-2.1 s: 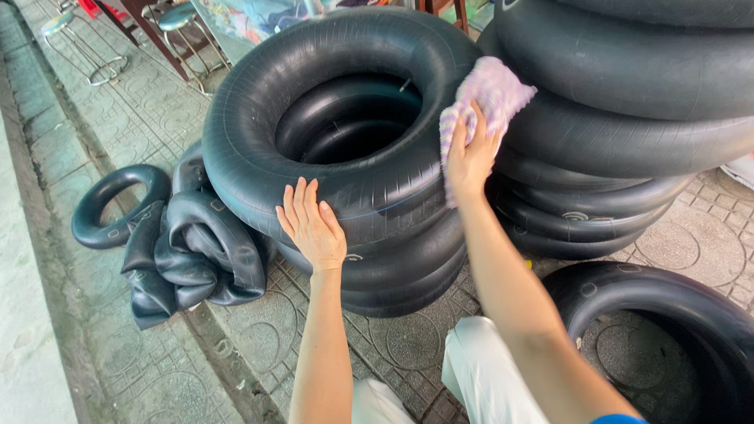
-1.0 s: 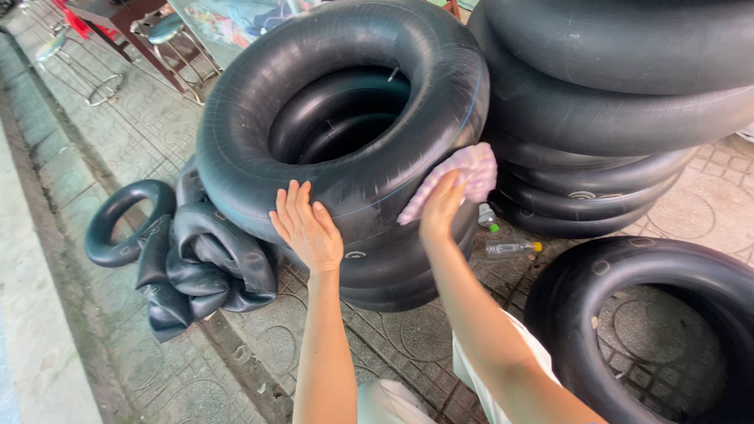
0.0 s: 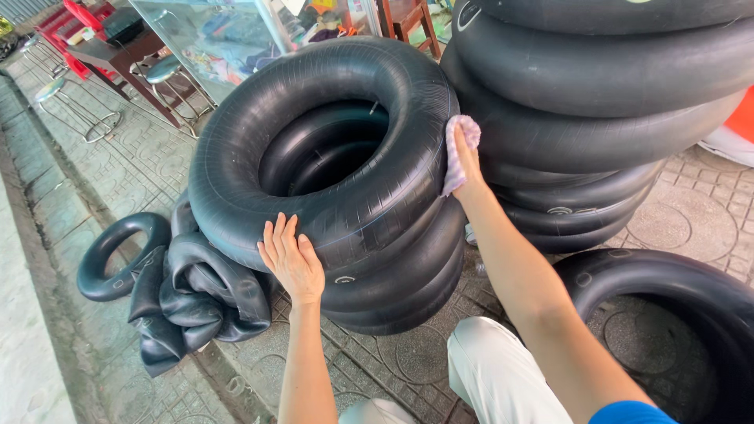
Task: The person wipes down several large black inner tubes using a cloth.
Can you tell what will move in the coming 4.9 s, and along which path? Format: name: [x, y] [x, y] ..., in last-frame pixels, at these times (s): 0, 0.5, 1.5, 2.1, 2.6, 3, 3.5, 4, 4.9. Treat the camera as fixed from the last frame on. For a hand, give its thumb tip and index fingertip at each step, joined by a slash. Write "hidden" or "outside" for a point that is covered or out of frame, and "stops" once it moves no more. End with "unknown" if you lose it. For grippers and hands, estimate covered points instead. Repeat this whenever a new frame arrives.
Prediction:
large black inner tube: [325, 151] [337, 149] [367, 178] [351, 196] [344, 185] [342, 182] [336, 185] [335, 185] [348, 240]
pink and purple striped cloth: [459, 150] [451, 172] [451, 295] [492, 182] [428, 205] [400, 238] [507, 147] [480, 190] [521, 218]
left hand: [301, 236]/[294, 217] [398, 170]/[338, 134] [418, 270]/[383, 226] [387, 248]/[366, 243] [380, 262]/[364, 249] [380, 262]/[363, 251] [373, 258]/[361, 253] [363, 258]/[354, 252] [327, 310]/[321, 302]
right hand: [450, 135]/[457, 134] [459, 150]/[457, 149] [459, 283]/[448, 272] [474, 200]/[476, 185] [428, 220]/[426, 196] [391, 238]/[392, 215] [468, 156]/[476, 149] [477, 190]/[482, 179] [490, 190]/[475, 183]

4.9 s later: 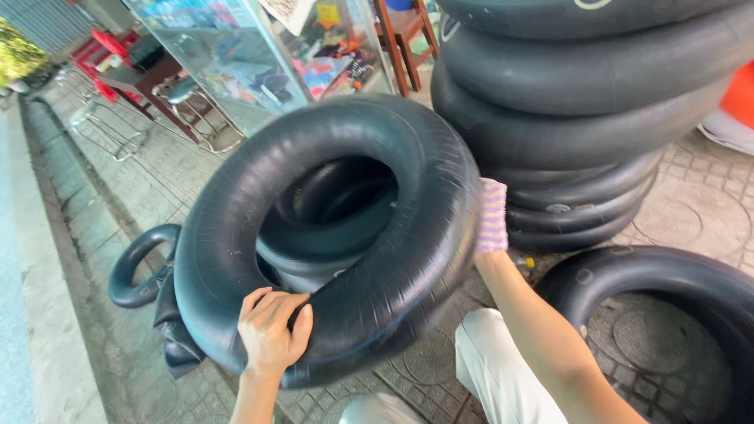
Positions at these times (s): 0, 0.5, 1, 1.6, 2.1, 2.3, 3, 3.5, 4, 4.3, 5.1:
large black inner tube: [329, 239] [366, 185] [338, 192] [334, 186] [337, 190] [330, 184] [332, 188] [334, 189] [328, 223] [322, 215] [320, 206]
pink and purple striped cloth: [491, 216] [485, 270] [427, 289] [388, 273] [440, 206] [387, 290] [418, 317] [462, 277] [483, 241] [461, 241] [379, 258]
left hand: [306, 299]/[302, 293] [274, 262]/[264, 246] [371, 236]/[362, 224] [345, 264]/[343, 266] [347, 261]/[345, 267] [343, 261]/[342, 265] [339, 258]/[338, 269] [338, 263]/[340, 274] [284, 276]/[277, 289] [420, 319]/[353, 253] [405, 306]/[359, 275]
right hand: [460, 191]/[449, 186] [482, 229]/[471, 216] [387, 318]/[398, 278] [372, 293]/[368, 272] [416, 234]/[419, 210] [368, 342]/[355, 310] [464, 274]/[464, 257] [455, 242]/[439, 236] [477, 198]/[473, 200] [465, 218]/[447, 216] [374, 284]/[378, 268]

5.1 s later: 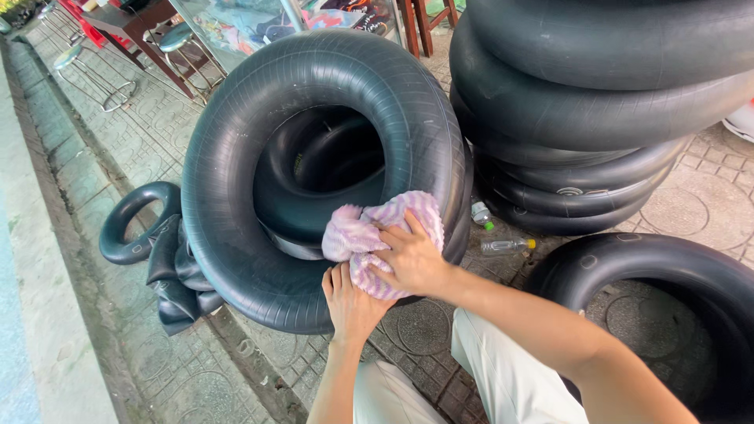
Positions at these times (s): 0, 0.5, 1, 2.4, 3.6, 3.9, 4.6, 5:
large black inner tube: [325, 180] [327, 187] [320, 194] [355, 156] [331, 160] [329, 160] [325, 166] [331, 170]
pink and purple striped cloth: [383, 239] [398, 232] [431, 119] [421, 244] [456, 131] [380, 241] [444, 245] [484, 178]
left hand: [406, 290]/[362, 255] [402, 297]/[365, 260] [400, 310]/[356, 266] [390, 194]/[379, 198] [362, 238]/[352, 230] [354, 244]/[347, 237] [344, 236]/[345, 240] [333, 232]/[336, 238]
right hand: [376, 265]/[381, 249] [383, 252]/[389, 236] [398, 154]/[421, 103] [416, 268]/[425, 241] [438, 149]/[444, 121] [383, 264]/[379, 240] [441, 232]/[450, 216] [481, 161]/[463, 161]

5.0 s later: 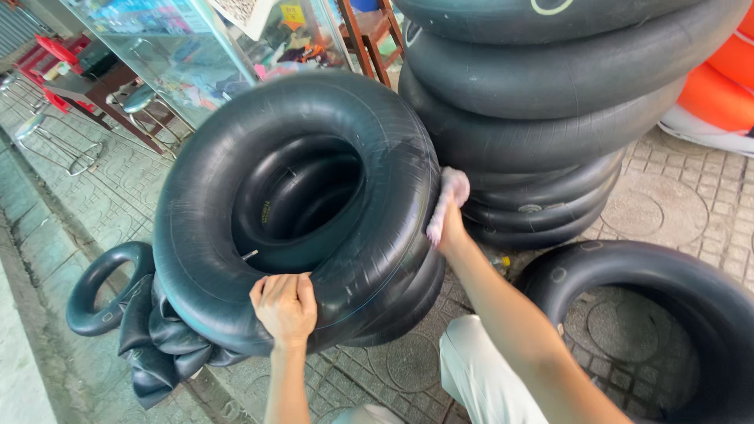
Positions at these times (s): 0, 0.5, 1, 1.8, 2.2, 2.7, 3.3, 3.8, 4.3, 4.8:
large black inner tube: [297, 212] [299, 229] [279, 243] [271, 241] [271, 247] [275, 244] [268, 236] [283, 249] [264, 256] [319, 211]
pink and purple striped cloth: [448, 200] [407, 328] [405, 182] [347, 244] [321, 169] [332, 172] [394, 261] [397, 259] [389, 193] [408, 327]
left hand: [303, 273]/[307, 279] [320, 307]/[284, 272] [351, 313]/[309, 279] [354, 315]/[312, 272] [357, 312]/[314, 270] [360, 312]/[317, 270] [351, 315]/[310, 272] [263, 394]/[291, 379] [232, 386]/[224, 383] [287, 270]/[251, 255]
right hand: [442, 184]/[426, 186] [417, 286]/[385, 287] [392, 193]/[396, 169] [353, 279]/[333, 248] [309, 191]/[302, 173] [321, 194]/[316, 164] [377, 271]/[407, 232] [388, 256]/[408, 217] [381, 180]/[384, 175] [417, 313]/[417, 302]

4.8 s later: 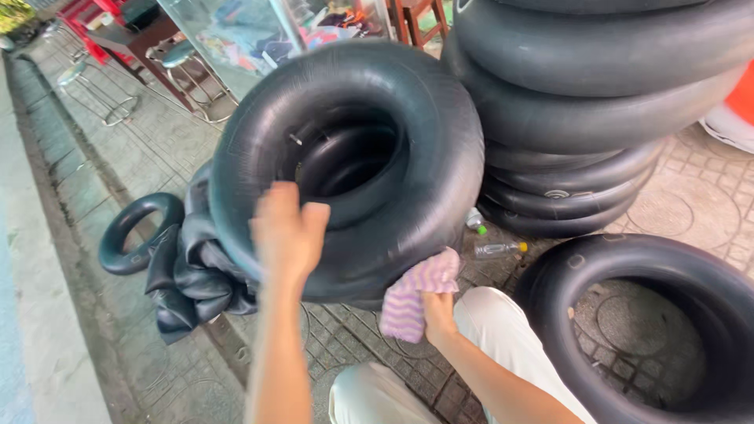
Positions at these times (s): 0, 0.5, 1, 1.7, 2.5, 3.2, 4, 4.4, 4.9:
large black inner tube: [346, 171] [326, 159] [324, 160] [327, 159] [338, 165] [319, 186] [320, 170] [318, 164] [315, 170]
pink and purple striped cloth: [418, 292] [434, 225] [429, 204] [394, 234] [432, 127] [470, 232] [435, 168] [409, 194] [455, 146]
left hand: [318, 214]/[286, 196] [371, 236]/[350, 222] [367, 235]/[351, 228] [371, 250]/[356, 239] [365, 256]/[356, 250] [261, 221]/[262, 226] [385, 212]/[359, 202] [386, 217]/[363, 206] [389, 214]/[366, 208]
right hand: [429, 280]/[430, 271] [410, 250]/[429, 215] [420, 227]/[429, 188] [397, 233]/[391, 209] [433, 141]/[429, 116] [450, 208]/[446, 203] [421, 158]/[428, 145] [411, 217]/[416, 183] [449, 132]/[449, 129]

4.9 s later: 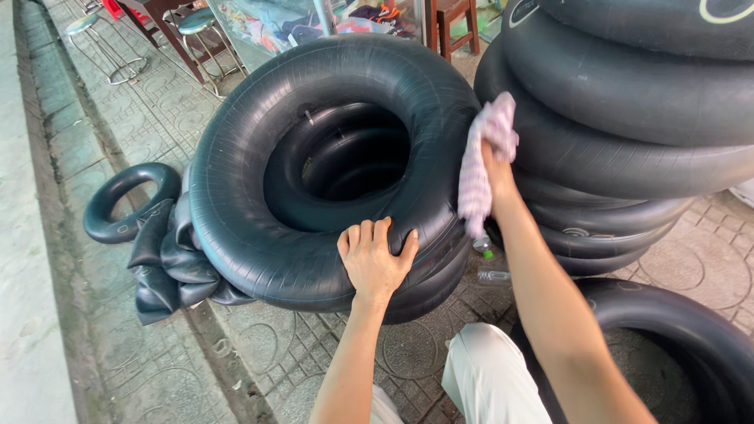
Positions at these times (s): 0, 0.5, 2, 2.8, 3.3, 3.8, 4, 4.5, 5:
large black inner tube: [338, 172] [334, 172] [352, 163] [342, 185] [370, 176] [373, 165] [365, 167] stops
pink and purple striped cloth: [485, 159] [449, 165] [476, 158] [502, 158] [459, 300] [538, 228] [509, 180] [467, 139] [435, 175]
left hand: [413, 229]/[389, 220] [412, 235]/[389, 223] [420, 238]/[397, 225] [333, 297]/[280, 311] [233, 238]/[173, 221] [386, 248]/[367, 224] [381, 246]/[364, 231] [370, 238]/[365, 236] [366, 242]/[364, 241]
right hand: [482, 144]/[480, 140] [433, 171]/[442, 140] [436, 198]/[461, 170] [492, 146]/[473, 153] [465, 283]/[443, 272] [520, 237]/[515, 219] [495, 199]/[504, 169] [472, 145]/[469, 117] [443, 174]/[441, 156]

